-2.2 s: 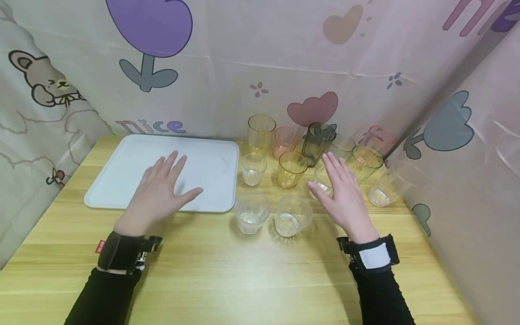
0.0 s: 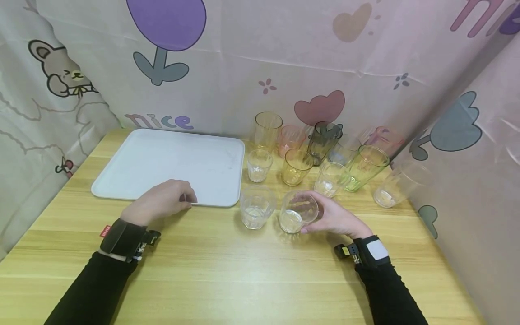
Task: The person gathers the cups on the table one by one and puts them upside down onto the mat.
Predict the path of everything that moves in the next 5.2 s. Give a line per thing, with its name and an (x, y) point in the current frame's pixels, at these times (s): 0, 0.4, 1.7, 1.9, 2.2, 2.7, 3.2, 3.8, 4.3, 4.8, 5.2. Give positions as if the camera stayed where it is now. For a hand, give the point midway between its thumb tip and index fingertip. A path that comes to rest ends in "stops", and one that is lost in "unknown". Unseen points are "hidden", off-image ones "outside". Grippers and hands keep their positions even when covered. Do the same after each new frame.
clear ribbed glass: (297, 212) (300, 208) (253, 160) (247, 159) (244, 155) (237, 153) (203, 136) (166, 128) (149, 128) (146, 132) (146, 133)
left hand: (194, 207) (194, 207) (243, 164) (247, 162) (245, 160) (237, 155) (200, 135) (160, 122) (145, 110) (140, 117) (141, 119)
right hand: (302, 217) (304, 208) (266, 160) (261, 159) (259, 157) (267, 158) (278, 175) (269, 203) (266, 206) (263, 210) (263, 210)

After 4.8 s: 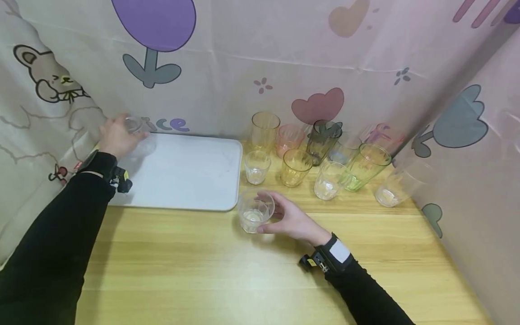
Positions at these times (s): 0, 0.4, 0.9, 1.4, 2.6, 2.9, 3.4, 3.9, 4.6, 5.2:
clear faceted glass: (255, 211) (255, 211) (255, 211) (255, 211) (255, 212) (255, 212) (254, 202) (251, 184) (241, 159) (232, 156)
left hand: (134, 120) (134, 123) (131, 123) (128, 119) (201, 146) (210, 149) (217, 150) (223, 151) (231, 157) (228, 159)
right hand: (261, 214) (261, 214) (261, 214) (261, 214) (260, 213) (261, 210) (260, 200) (262, 181) (255, 160) (242, 152)

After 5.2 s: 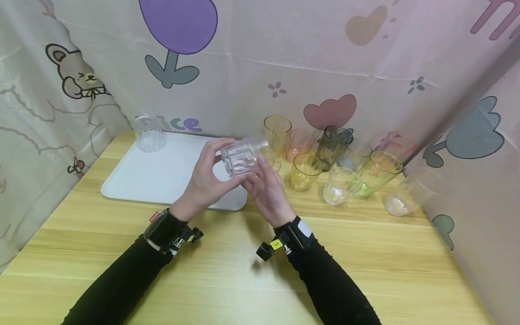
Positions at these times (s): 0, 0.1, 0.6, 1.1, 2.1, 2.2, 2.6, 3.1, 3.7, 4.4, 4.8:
clear faceted glass: (245, 157) (244, 156) (234, 145) (201, 118) (140, 120) (133, 123) (127, 140) (137, 149) stops
left hand: (241, 160) (240, 159) (226, 147) (198, 114) (134, 109) (131, 112) (123, 127) (128, 137) (130, 140) (130, 139) (130, 125)
right hand: (255, 154) (254, 153) (248, 162) (243, 195) (248, 203) (248, 203) (248, 202) (248, 202) (248, 202) (248, 202) (248, 181)

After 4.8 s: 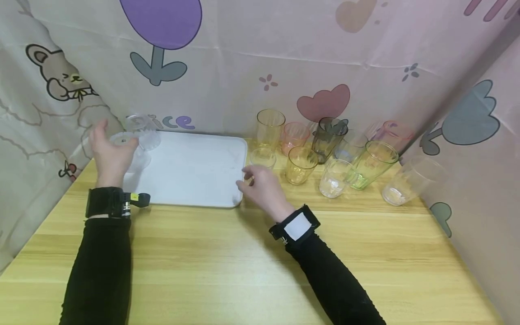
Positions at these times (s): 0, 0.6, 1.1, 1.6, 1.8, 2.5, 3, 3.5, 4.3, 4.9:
small clear glass: (262, 159) (262, 159) (262, 159) (262, 159) (261, 161) (262, 162) (261, 161) (258, 156) (248, 148) (247, 147)
left hand: (118, 125) (183, 123) (236, 159) (248, 188) (249, 192) (247, 201) (247, 201) (246, 186) (245, 153) (241, 149)
right hand: (242, 177) (263, 149) (267, 155) (269, 160) (268, 162) (266, 163) (265, 162) (264, 154) (258, 147) (254, 147)

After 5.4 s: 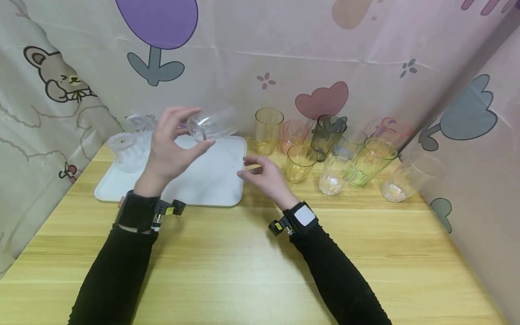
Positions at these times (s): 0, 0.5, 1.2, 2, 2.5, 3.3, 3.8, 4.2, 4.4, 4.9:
small clear glass: (212, 124) (157, 121) (96, 140) (112, 173) stops
left hand: (206, 126) (151, 113) (92, 126) (105, 157) (108, 161) (111, 153) (146, 126) (188, 135) (220, 155) (245, 192)
right hand: (243, 166) (242, 186) (241, 196) (242, 197) (242, 197) (241, 192) (252, 157) (276, 142) (292, 138) (309, 144)

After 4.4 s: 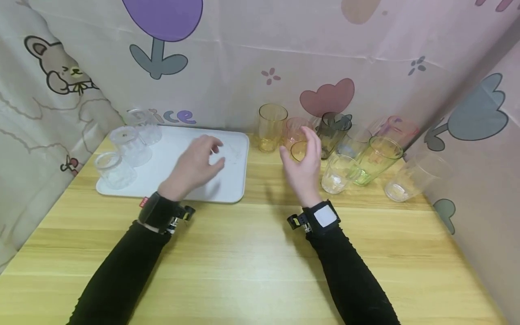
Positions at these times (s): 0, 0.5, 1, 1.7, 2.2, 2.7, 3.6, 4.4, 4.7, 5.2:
short amber glass: (300, 153) (300, 153) (300, 153) (301, 158) (302, 157) (294, 153) (264, 159) (261, 159) (252, 150) (214, 121)
left hand: (223, 151) (247, 189) (249, 194) (248, 194) (248, 194) (249, 195) (255, 165) (254, 162) (247, 153) (210, 123)
right hand: (296, 136) (313, 142) (315, 148) (310, 155) (305, 157) (307, 148) (276, 148) (269, 149) (268, 152) (254, 172)

